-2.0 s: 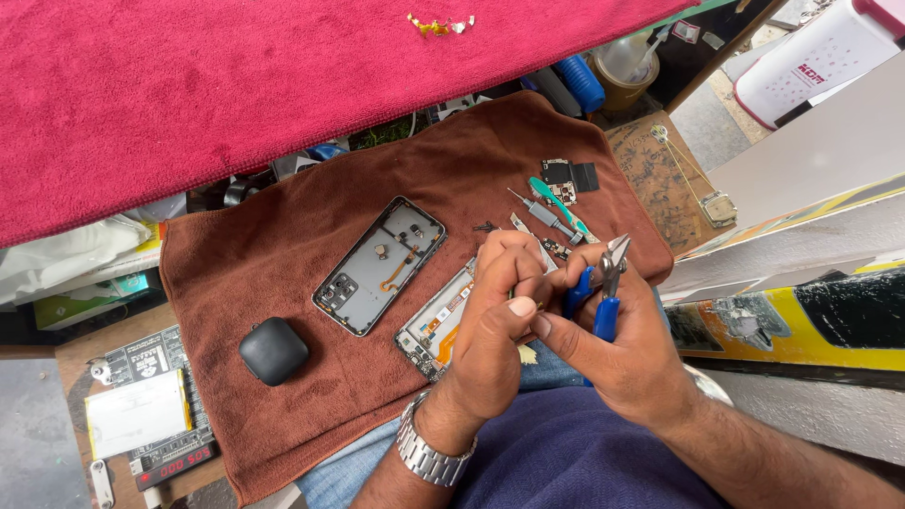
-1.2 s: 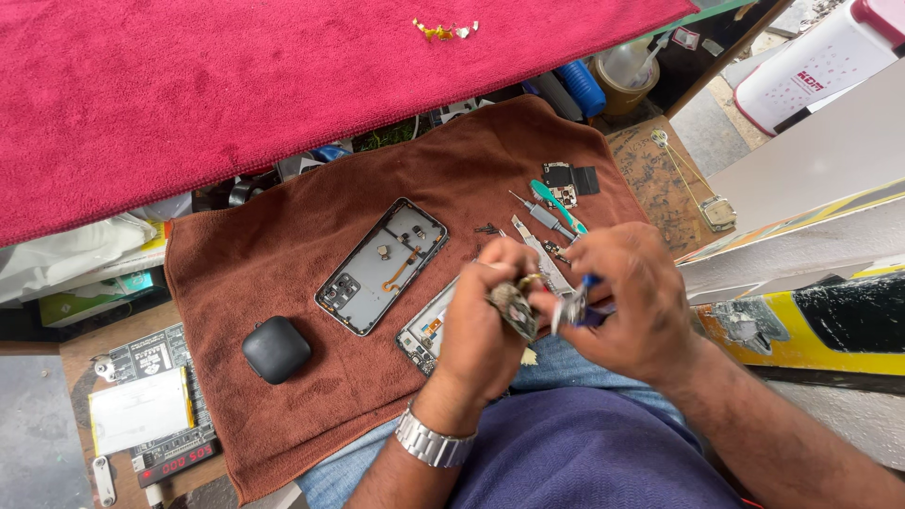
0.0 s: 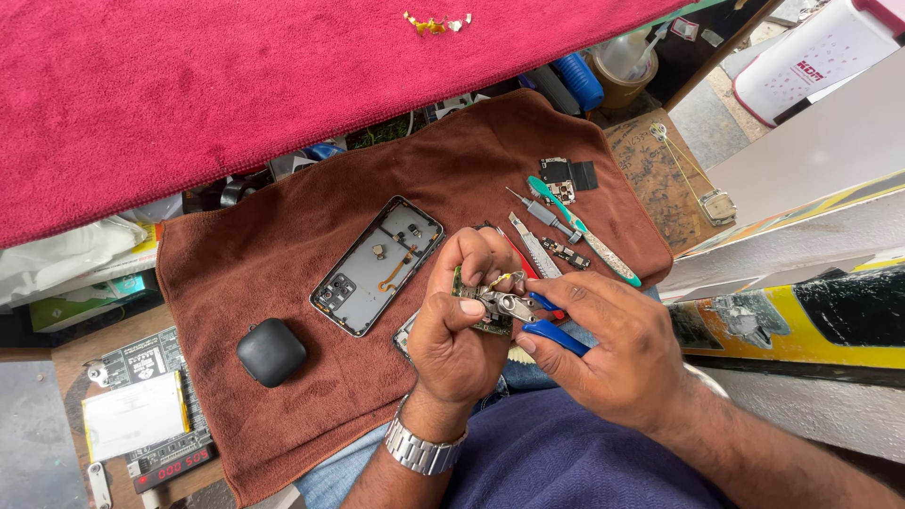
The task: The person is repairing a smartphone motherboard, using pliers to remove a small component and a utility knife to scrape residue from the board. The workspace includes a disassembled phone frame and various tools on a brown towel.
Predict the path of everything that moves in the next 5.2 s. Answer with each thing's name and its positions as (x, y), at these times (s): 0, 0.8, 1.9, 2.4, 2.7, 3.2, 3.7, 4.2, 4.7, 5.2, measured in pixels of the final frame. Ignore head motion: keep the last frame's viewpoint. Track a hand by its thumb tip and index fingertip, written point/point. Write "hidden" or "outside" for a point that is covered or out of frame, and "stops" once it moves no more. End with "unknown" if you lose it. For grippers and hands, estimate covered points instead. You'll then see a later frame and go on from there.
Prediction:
green phone motherboard: (485, 304) (478, 297) (498, 294) (496, 296) (494, 283) (497, 291) (481, 291) (487, 301) stops
blue-handled cutting pliers: (534, 315) (543, 296) (562, 288) (560, 298) (556, 296) (560, 299) (535, 308) (541, 312) (541, 313) (531, 314)
thin metal shield strip with yellow tape: (506, 279) (498, 259) (502, 256) hidden hidden hidden hidden hidden hidden hidden
left hand: (469, 307)/(470, 282) (454, 300)/(462, 272) (469, 286)/(476, 255) (479, 254)/(499, 243) (467, 241)/(526, 237) (461, 247)/(539, 233) (466, 261)/(483, 258) (445, 252)/(494, 261) (470, 257)/(501, 265) (460, 279)/(484, 258)
right hand: (521, 343)/(531, 282) (538, 329)/(543, 275) (552, 310)/(570, 258) (548, 317)/(563, 272) (550, 323)/(561, 264) (555, 328)/(546, 271) (524, 336)/(535, 289) (527, 339)/(551, 272) (527, 333)/(547, 278) (521, 341)/(527, 298)

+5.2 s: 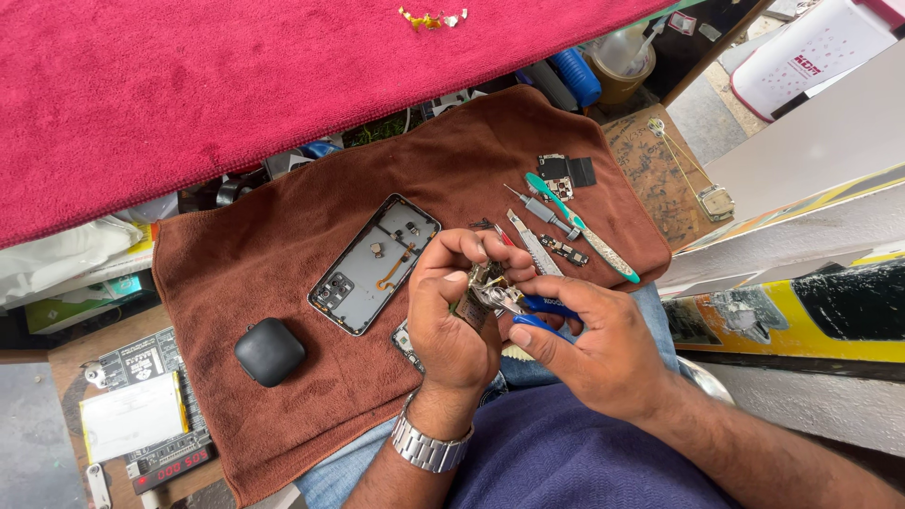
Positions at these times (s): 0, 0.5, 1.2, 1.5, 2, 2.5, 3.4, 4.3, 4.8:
green phone motherboard: (478, 296) (476, 299) (479, 297) (479, 297) (481, 297) (482, 297) (487, 295) (494, 306) (496, 307)
blue-handled cutting pliers: (526, 310) (530, 310) (531, 312) (531, 312) (536, 307) (537, 306) (534, 309) (545, 311) (557, 308)
left hand: (454, 275)/(478, 253) (432, 260)/(479, 261) (428, 256)/(480, 259) (429, 258)/(479, 260) (431, 253)/(487, 259) (427, 249)/(485, 260) (465, 255)/(497, 259) (495, 342)/(506, 266) (512, 344)/(513, 265)
right hand: (516, 337)/(522, 293) (521, 340)/(538, 276) (518, 338)/(540, 278) (519, 342)/(539, 283) (524, 333)/(545, 272) (528, 333)/(544, 270) (525, 337)/(540, 279) (574, 320)/(542, 316) (544, 340)/(554, 268)

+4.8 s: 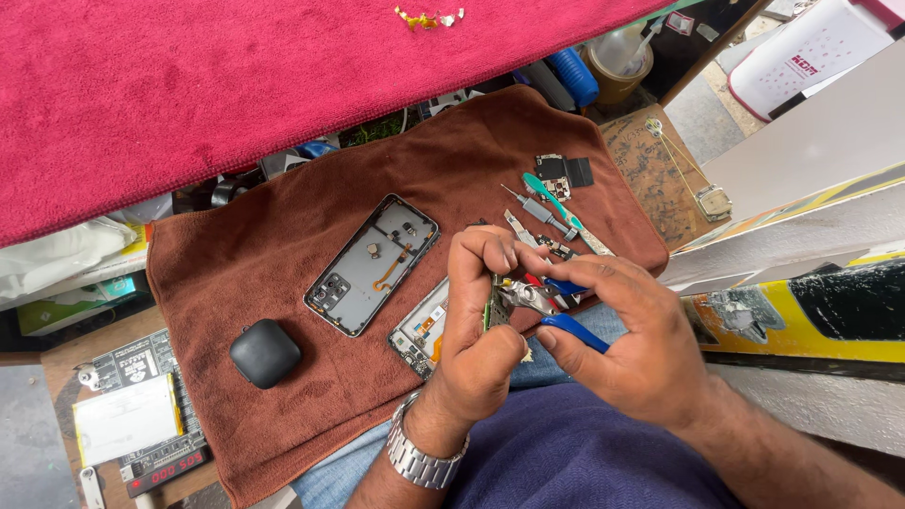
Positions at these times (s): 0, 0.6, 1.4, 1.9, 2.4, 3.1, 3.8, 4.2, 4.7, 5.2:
green phone motherboard: (493, 307) (489, 303) (489, 301) (479, 287) (537, 298) (524, 311) (493, 256) (453, 292) (447, 305) (440, 310)
blue-handled cutting pliers: (554, 308) (544, 310) (547, 306) (589, 301) (589, 308) (644, 278) (614, 285) (595, 299) (534, 333) (518, 329)
thin metal shield strip with yellow tape: hidden hidden hidden (508, 300) (550, 330) (565, 296) hidden hidden (492, 274) (483, 271)
left hand: (509, 344)/(510, 265) (506, 347)/(501, 267) (498, 342)/(501, 265) (459, 308)/(480, 227) (522, 314)/(534, 257) (536, 320)/(541, 278) (498, 253)/(478, 204) (429, 275)/(449, 234) (423, 269)/(422, 252) (426, 283)/(418, 273)
right hand: (542, 340)/(551, 268) (540, 341)/(539, 292) (555, 332)/(537, 282) (586, 335)/(581, 270) (562, 313)/(537, 299) (588, 309)/(603, 266) (583, 312)/(612, 252) (578, 314)/(570, 265) (523, 354)/(529, 295) (507, 348)/(516, 282)

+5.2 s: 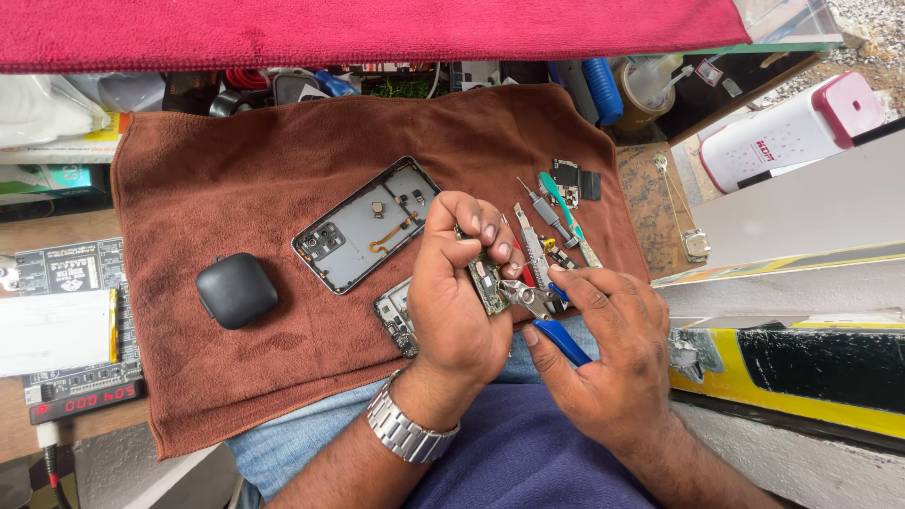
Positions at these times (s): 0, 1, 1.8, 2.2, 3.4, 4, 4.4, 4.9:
green phone motherboard: (482, 276) (496, 284) (506, 282) (499, 288) (525, 262) (521, 262) (516, 257) (513, 252)
blue-handled cutting pliers: (547, 317) (555, 316) (563, 308) (561, 315) (582, 307) (636, 283) (657, 180) (635, 39)
thin metal shield strip with yellow tape: (542, 246) (549, 242) (557, 242) hidden (567, 239) (593, 234) (625, 101) outside
left hand: (474, 244)/(468, 231) (482, 259)/(475, 240) (491, 249)/(482, 236) (495, 242)/(489, 239) (512, 246)/(559, 197) (509, 245)/(571, 198) (481, 212)/(566, 180) (444, 184)/(531, 199)
right hand: (529, 334)/(559, 268) (546, 342)/(538, 298) (551, 332)/(570, 267) (553, 341)/(555, 288) (565, 324)/(590, 269) (620, 302)/(632, 255) (634, 192)/(657, 151) (619, 63)/(654, 21)

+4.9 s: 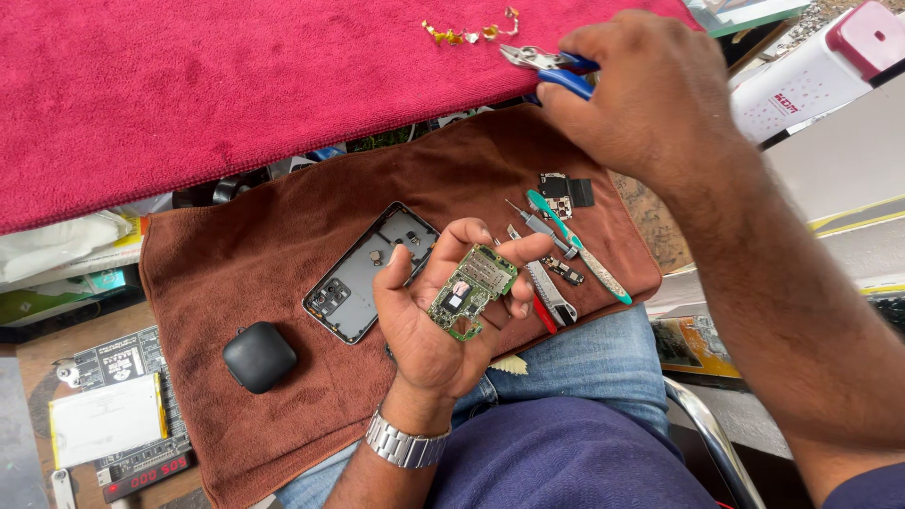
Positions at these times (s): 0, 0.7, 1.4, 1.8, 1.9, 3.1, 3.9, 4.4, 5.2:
green phone motherboard: (472, 290) (526, 270) (507, 287) (509, 293) (512, 294) (547, 290) (440, 273) (446, 273) (426, 244)
blue-handled cutting pliers: (554, 68) (598, 224) (605, 212) (598, 219) stops
left hand: (398, 240)/(479, 238) (546, 283)/(517, 205) (485, 275)/(517, 229) (488, 277)/(527, 231) (489, 276)/(529, 229) (549, 311)/(543, 223) (393, 238)/(459, 207) (376, 230)/(472, 215) (372, 234)/(404, 193)
right hand: (544, 93)/(569, 48) (588, 244)/(574, 223) (593, 232)/(615, 205) (587, 236)/(611, 205) (586, 237)/(610, 205) (586, 238)/(607, 204) (597, 188)/(606, 172) (643, 37)/(656, 44) (550, 275)/(549, 265)

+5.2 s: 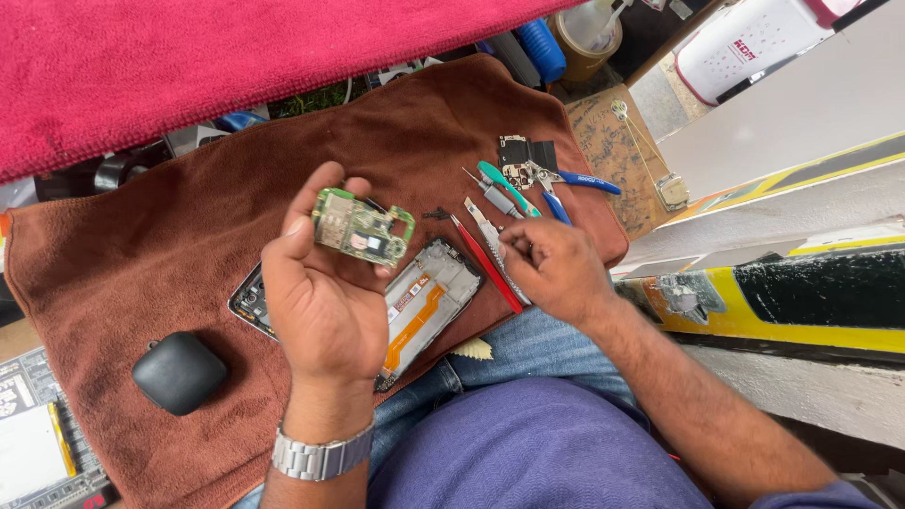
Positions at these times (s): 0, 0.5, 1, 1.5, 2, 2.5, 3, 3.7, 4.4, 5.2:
green phone motherboard: (362, 228) (367, 209) (414, 228) (451, 278) (473, 321) (479, 321) (481, 324) (485, 326) (475, 322) (472, 320)
silver utility knife: (493, 245) (500, 249) (512, 259) (677, 287) (678, 384) (662, 418) (653, 398) (644, 416) (622, 401) (617, 391)
left hand: (293, 221)/(330, 168) (346, 216)/(321, 201) (398, 222)/(398, 206) (420, 268)/(408, 254) (438, 321)/(483, 230) (447, 329)/(477, 233) (446, 329)/(481, 237) (438, 315)/(484, 246) (428, 312)/(478, 237) (427, 310)/(474, 236)
right hand: (507, 251)/(506, 239) (505, 266)/(512, 241) (525, 264)/(502, 237) (689, 281)/(642, 275) (663, 374)/(631, 343) (641, 396)/(594, 335) (633, 367)/(581, 325) (563, 372)/(575, 332) (551, 360)/(558, 323) (545, 350)/(552, 313)

